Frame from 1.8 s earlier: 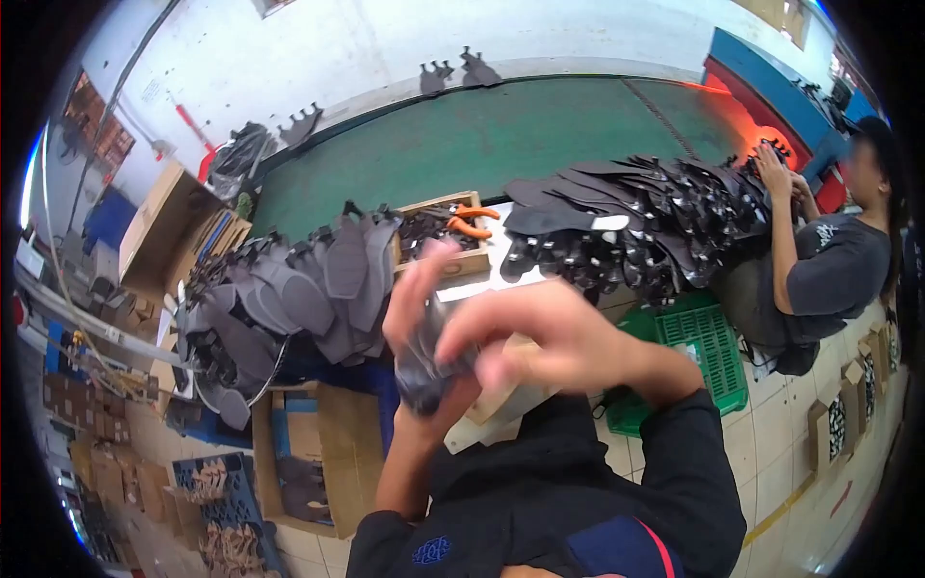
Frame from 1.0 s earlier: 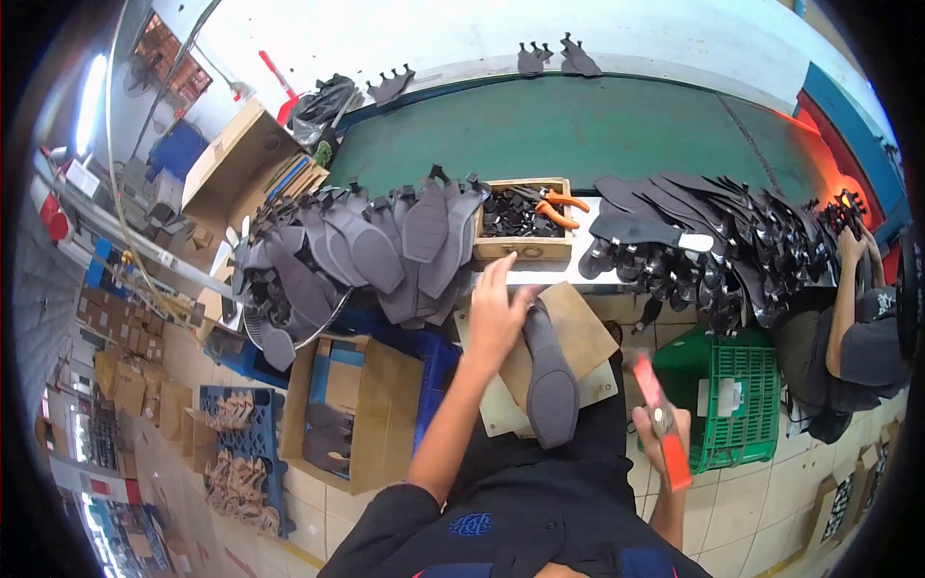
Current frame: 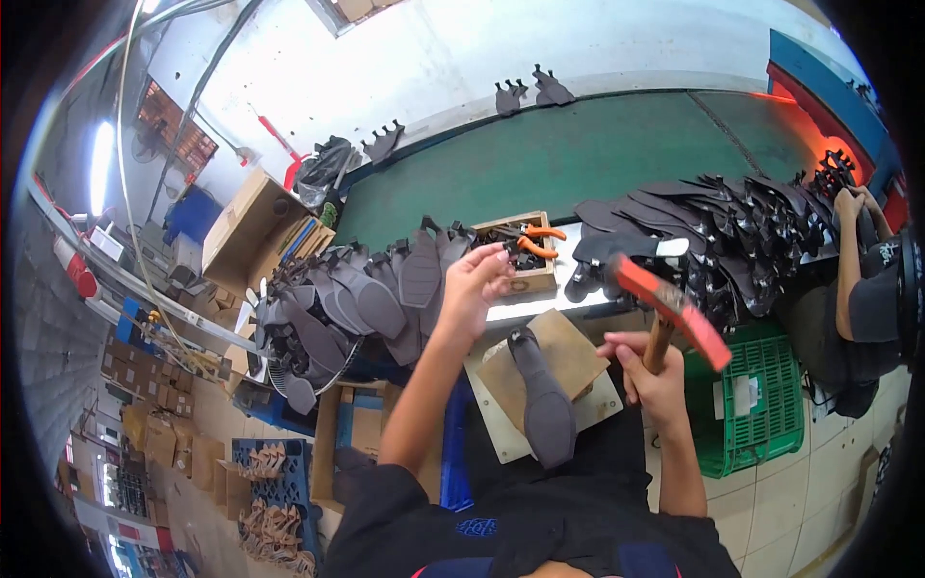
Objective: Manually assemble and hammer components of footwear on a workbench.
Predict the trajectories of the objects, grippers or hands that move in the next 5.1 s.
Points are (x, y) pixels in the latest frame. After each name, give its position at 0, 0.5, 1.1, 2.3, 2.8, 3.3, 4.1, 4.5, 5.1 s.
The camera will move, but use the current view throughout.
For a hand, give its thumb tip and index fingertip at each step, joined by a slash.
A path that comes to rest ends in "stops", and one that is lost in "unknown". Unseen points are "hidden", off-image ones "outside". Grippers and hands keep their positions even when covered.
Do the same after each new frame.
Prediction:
red-headed hammer with wooden handle: (668, 308) (635, 301) (532, 281) (561, 302) (540, 328) (566, 296) (536, 370) stops
dark gray heeled shoe sole: (543, 399) (543, 399) (561, 398) (564, 405) (568, 409) (574, 401) (584, 514) (588, 514) (604, 495)
small black heel tip: (506, 257) (526, 373) (531, 331) (535, 335) (535, 333) (535, 332) (570, 442) (574, 443) hidden
left hand: (502, 257)/(506, 247) (522, 388)/(514, 368) (536, 338)/(530, 322) (539, 348)/(536, 332) (545, 360)/(501, 310) (535, 349)/(528, 329) (566, 464)/(586, 466) (571, 460)/(589, 479) (578, 441)/(605, 444)
right hand: (620, 350)/(609, 336) (539, 379)/(539, 362) (540, 331)/(538, 321) (575, 358)/(571, 345) (567, 379)/(575, 371) (590, 349)/(593, 345) (582, 424)/(552, 445) (593, 426)/(558, 452) (609, 410)/(586, 432)

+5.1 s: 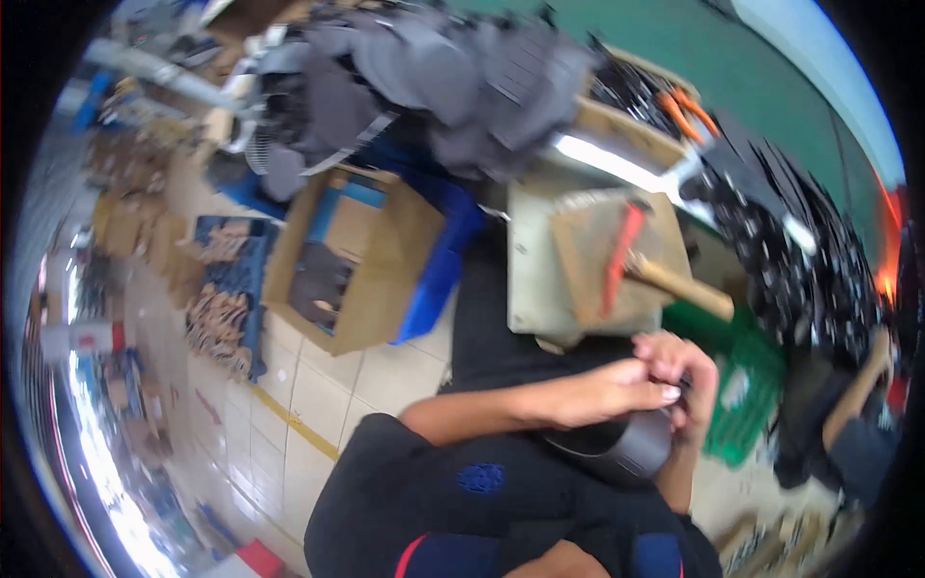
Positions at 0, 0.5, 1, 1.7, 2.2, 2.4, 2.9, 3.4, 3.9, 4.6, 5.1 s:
red-headed hammer with wooden handle: (630, 262) (630, 262) (630, 262) (630, 262) (744, 327) (757, 386) (752, 431) (742, 431) (752, 425) (758, 391) (757, 361)
dark gray heeled shoe sole: (624, 441) (419, 71) (388, 62) (388, 62) (388, 62) hidden hidden hidden hidden hidden hidden
dark gray heeled shoe sole: hidden hidden hidden (604, 406) (620, 327) (478, 108) (396, 50) (387, 45) (387, 45) hidden hidden
dark shoe sole with white label: (754, 188) (754, 188) (754, 188) (754, 188) (754, 188) (754, 188) (754, 188) (754, 188) (754, 188) outside (266, 76)
left hand: (669, 397)/(679, 406) (397, 56)/(378, 48) (369, 62)/(359, 38) (650, 248)/(648, 154) (599, 208)/(589, 164) (429, 23)/(411, 7) (479, 33)/outside (710, 199)/(722, 177) (704, 171)/(714, 128) (396, 12)/outside (258, 98)/(242, 89)
right hand: (719, 383)/(665, 378) (785, 332)/(769, 315) (802, 255)/(818, 246) (714, 228)/(717, 182) (721, 346)/(721, 357) (739, 399)/(722, 403) (731, 409)/(719, 421) (717, 414)/(703, 436) (723, 409)/(708, 431) (726, 378)/(711, 399) (720, 350)/(711, 372)

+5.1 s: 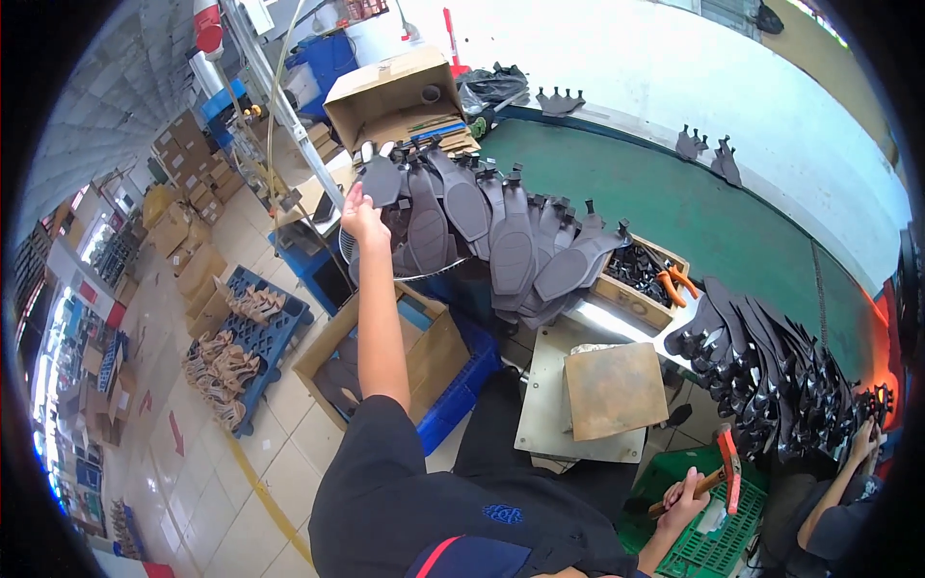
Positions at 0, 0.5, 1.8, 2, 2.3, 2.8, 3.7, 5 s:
red-headed hammer with wooden handle: (728, 471) (723, 475) (739, 510) (737, 529) (741, 520) (734, 488) (739, 397) (645, 342)
small black heel tip: hidden hidden hidden hidden hidden hidden (668, 389) (625, 356)
left hand: (365, 197)/(355, 183) (491, 211)/(489, 190) (625, 350)/(629, 333) (624, 358)/(623, 323) (618, 269)/(618, 268) (616, 265)/(614, 259) (653, 393)/(663, 379) (624, 371)/(622, 354)
right hand: (695, 469)/(688, 488) (686, 468)/(679, 490) (707, 486)/(697, 507) (707, 497)/(698, 514) (716, 482)/(705, 504) (704, 465)/(696, 488) (676, 408)/(680, 389) (636, 365)/(637, 344)

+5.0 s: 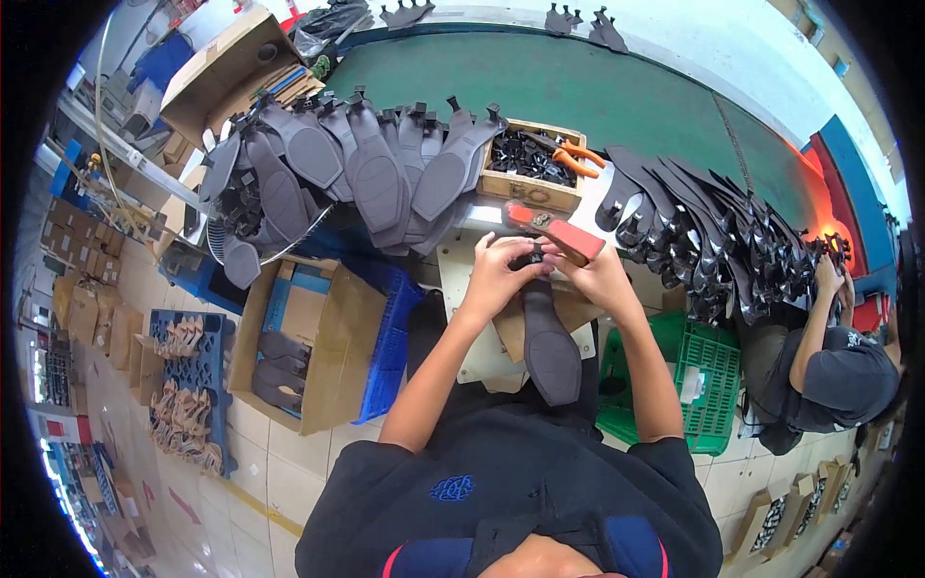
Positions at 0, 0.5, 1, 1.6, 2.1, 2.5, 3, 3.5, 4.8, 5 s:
red-headed hammer with wooden handle: (555, 234) (538, 258) (586, 259) (646, 250) (570, 271) (563, 257) (535, 287) stops
orange-handled pliers: (562, 152) (562, 152) (562, 152) (562, 152) (562, 152) (562, 152) (562, 152) (562, 152) (607, 345) (607, 361)
dark gray heeled shoe sole: (548, 335) (549, 343) (549, 344) (549, 342) (555, 341) (563, 408) (553, 473) (546, 504) (537, 434) (544, 443)
small black heel tip: (538, 253) hidden hidden (537, 262) (547, 295) (556, 326) (582, 407) (582, 440) (523, 356) (530, 368)
left hand: (542, 269)/(534, 251) (539, 273)/(534, 257) (541, 275)/(539, 257) (544, 290)/(519, 223) (541, 289)/(535, 244) (551, 350)/(559, 341) (566, 434)/(586, 439) (556, 462)/(573, 470) (522, 380)/(531, 387) (530, 391)/(540, 400)
right hand: (553, 261)/(547, 237) (562, 271)/(554, 248) (588, 308)/(592, 278) (628, 303)/(636, 264) (588, 306)/(588, 296) (586, 297)/(589, 259) (588, 424)/(574, 398) (585, 449)/(574, 417) (632, 376)/(610, 366) (646, 392)/(612, 370)

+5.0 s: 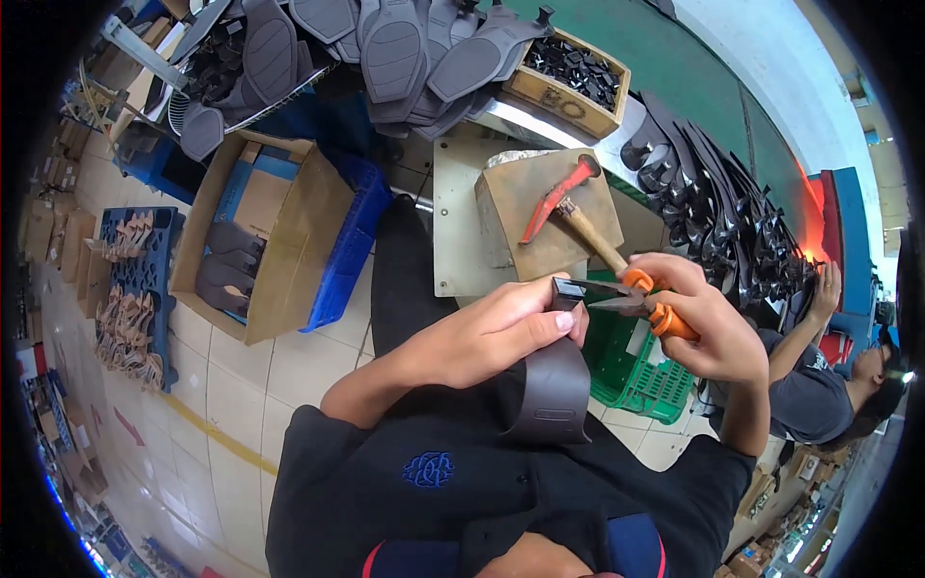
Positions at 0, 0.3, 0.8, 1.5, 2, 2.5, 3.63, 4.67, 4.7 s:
orange-handled pliers: (646, 301) (638, 311) (644, 349) (626, 348) (661, 327) (621, 242) (577, 38) stops
dark gray heeled shoe sole: (554, 383) (552, 396) (551, 419) (529, 411) (519, 415) (510, 348) hidden hidden hidden
small black heel tip: (568, 290) (567, 300) (565, 323) (537, 316) (539, 325) (520, 247) hidden hidden hidden
left hand: (570, 319)/(569, 332) (570, 334)/(568, 346) (567, 359)/(564, 371) (536, 337)/(537, 359) (537, 358)/(538, 373) (525, 274)/(529, 301) (206, 106)/(202, 103) (601, 161)/(614, 83) (619, 170)/(628, 75)
right hand: (669, 345)/(641, 313) (667, 349)/(641, 314) (640, 394)/(653, 353) (608, 387)/(656, 373) (658, 381)/(666, 336) (628, 317)/(637, 275) (696, 218)/(700, 211) (811, 162)/(813, 145) (796, 162)/(797, 141)

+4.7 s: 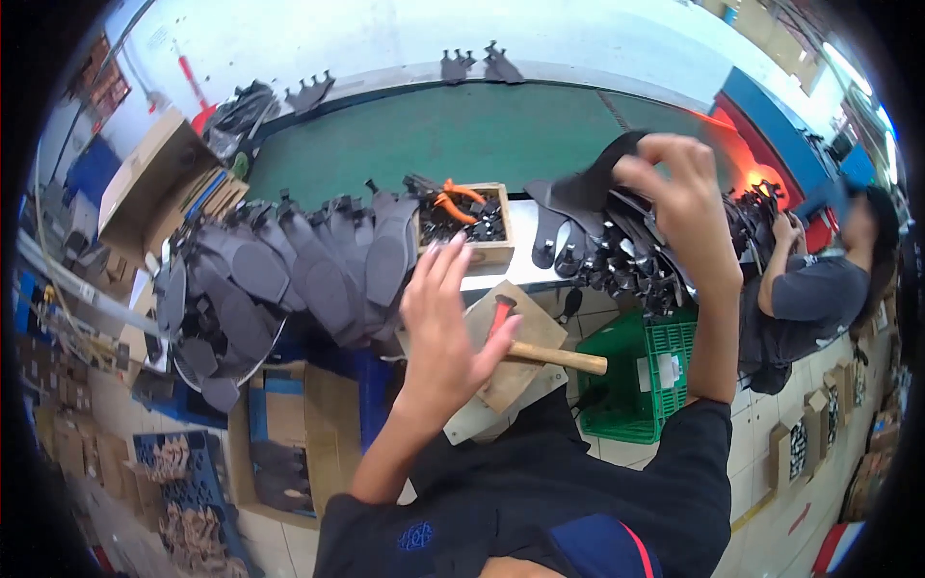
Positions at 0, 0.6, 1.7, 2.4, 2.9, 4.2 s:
red-headed hammer with wooden handle: (503, 344) (562, 370) (617, 342) (634, 295) (541, 243) (515, 257)
dark gray heeled shoe sole: (604, 173) (497, 403) (517, 388) (517, 388) (506, 376) (521, 390)
small black heel tip: hidden hidden (481, 218) (539, 329) (504, 292) (499, 303)
left hand: (508, 321)/(472, 257) (496, 327)/(484, 304) (479, 223)/(479, 217) (529, 342)/(530, 330) (502, 309)/(487, 291) (505, 330)/(491, 315)
right hand: (650, 190)/(637, 176) (609, 344)/(605, 348) (588, 355)/(583, 358) (552, 340)/(548, 324) (516, 300)/(514, 295) (507, 306)/(504, 299)

